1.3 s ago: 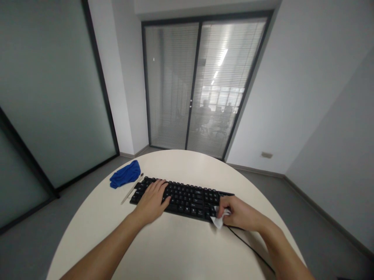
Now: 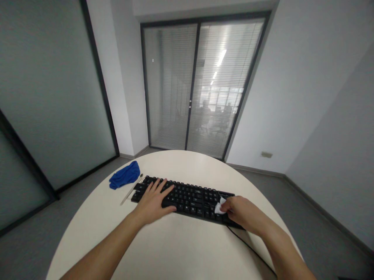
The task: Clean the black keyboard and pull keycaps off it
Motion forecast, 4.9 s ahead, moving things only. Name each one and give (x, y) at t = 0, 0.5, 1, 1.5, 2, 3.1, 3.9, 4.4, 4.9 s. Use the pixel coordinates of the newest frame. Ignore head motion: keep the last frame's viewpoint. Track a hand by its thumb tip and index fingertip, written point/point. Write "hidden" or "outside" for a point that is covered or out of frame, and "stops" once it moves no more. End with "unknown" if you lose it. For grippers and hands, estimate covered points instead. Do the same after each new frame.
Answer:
white cleaning wipe: (220, 206) (223, 214) (223, 198) (226, 216) hidden (229, 195) (235, 220) (224, 209) (200, 187)
right hand: (235, 215)/(226, 219) (233, 214)/(225, 214) (232, 203)/(224, 205) (238, 218)/(231, 220) unknown

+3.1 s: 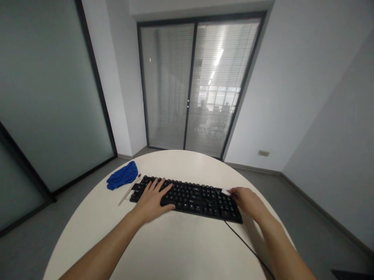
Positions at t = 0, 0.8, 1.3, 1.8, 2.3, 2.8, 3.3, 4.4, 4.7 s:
white cleaning wipe: (226, 192) (233, 216) (222, 206) (198, 186) (181, 192) (175, 196) (191, 200) (175, 201) (188, 205)
right hand: (234, 195)/(228, 193) (244, 218)/(242, 222) (233, 208)/(229, 213) (209, 190)/(202, 189) (189, 205)/(177, 198) (182, 206)/(170, 204) (199, 201)/(192, 201) (182, 208)/(170, 206) (198, 208)/(188, 211)

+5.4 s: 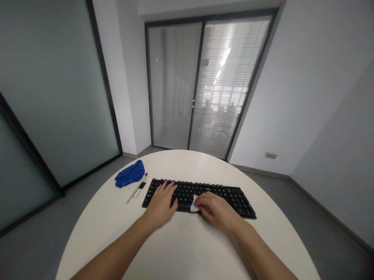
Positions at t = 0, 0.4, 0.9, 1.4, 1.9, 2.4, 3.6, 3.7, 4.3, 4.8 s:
white cleaning wipe: (195, 204) (197, 207) (198, 211) (207, 194) (208, 211) (198, 214) (207, 186) (201, 189) (201, 193) (204, 187)
right hand: (204, 205)/(196, 206) (206, 211)/(198, 211) (207, 213)/(202, 215) (215, 201)/(212, 200) (218, 214)/(213, 215) (207, 214)/(202, 216) (213, 195)/(205, 188) (208, 197)/(202, 187) (210, 198)/(199, 193) (203, 196)/(203, 185)

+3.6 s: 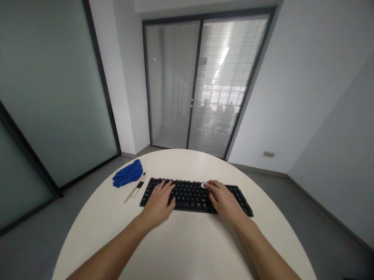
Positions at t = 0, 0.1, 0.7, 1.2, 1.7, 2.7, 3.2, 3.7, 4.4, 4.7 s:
black keyboard: (196, 197) (196, 197) (196, 197) (198, 196) (205, 197) (205, 197) (206, 197) (207, 203) stops
white cleaning wipe: (204, 185) (198, 187) (198, 191) (201, 185) (202, 185) (201, 191) (199, 190) (206, 186) (196, 192) (193, 193)
left hand: (173, 198)/(175, 185) (173, 198)/(175, 185) (171, 193)/(171, 183) (165, 190)/(162, 180) (169, 193)/(170, 183) (170, 193)/(169, 182) (167, 190)/(166, 180) (169, 193)/(171, 185) (168, 193)/(171, 188) (168, 193)/(171, 188)
right hand: (210, 193)/(203, 187) (205, 196)/(199, 185) (207, 197)/(196, 191) (200, 195)/(200, 184) (205, 194)/(201, 184) (210, 192)/(199, 190) (203, 192)/(199, 188) (214, 189)/(206, 187) (202, 195)/(193, 193) (200, 197)/(191, 195)

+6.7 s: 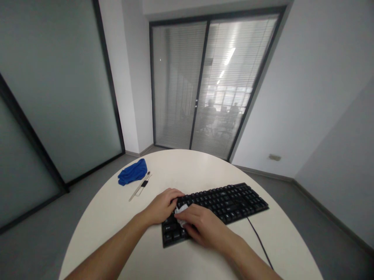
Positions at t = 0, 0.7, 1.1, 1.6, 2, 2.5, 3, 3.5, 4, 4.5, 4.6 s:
black keyboard: (215, 209) (216, 209) (215, 211) (212, 216) (220, 227) (222, 221) (221, 216) (218, 218) (210, 207) (211, 203) (212, 203)
white cleaning wipe: (181, 214) (206, 206) (222, 191) (224, 201) (240, 204) (247, 172) (247, 179) stops
left hand: (177, 200)/(186, 198) (180, 201)/(187, 198) (179, 203)/(185, 199) (172, 202)/(177, 193) (183, 225)/(194, 205) (184, 241)/(198, 201) (179, 226)/(195, 196) (175, 229)/(192, 199) (146, 180)/(146, 177) (145, 179)/(143, 179) (149, 180)/(148, 182)
right hand: (188, 226)/(174, 220) (214, 209)/(203, 203) (228, 194)/(221, 191) (228, 203)/(222, 200) (248, 204)/(240, 200) (253, 176)/(247, 172) (250, 177)/(247, 174) (208, 208)/(211, 192) (198, 198)/(201, 192) (199, 191)/(202, 188) (199, 190)/(203, 188)

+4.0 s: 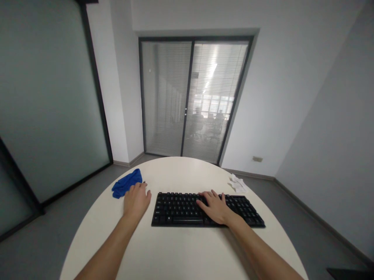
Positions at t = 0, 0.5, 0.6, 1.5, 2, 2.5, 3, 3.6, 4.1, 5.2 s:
black keyboard: (207, 210) (207, 206) (209, 206) (215, 209) stops
black-handled wire keycap puller: (143, 192) (144, 190) (147, 192) (166, 188) (181, 195) (194, 197) (200, 192) (189, 180) (178, 184) (175, 185)
left hand: (149, 190)/(147, 187) (146, 190)/(144, 190) (150, 190)/(148, 192) (166, 187)/(168, 185) (181, 195)/(180, 188) (169, 190)/(171, 186) (165, 193)/(168, 192) stops
right hand: (197, 202)/(199, 196) (197, 195)/(199, 193) (197, 195)/(200, 193) (201, 195)/(202, 195) (190, 199)/(181, 188) (192, 194)/(188, 191) (194, 190)/(193, 194) (182, 179)/(182, 182) (174, 179)/(173, 183) (171, 182)/(172, 184)

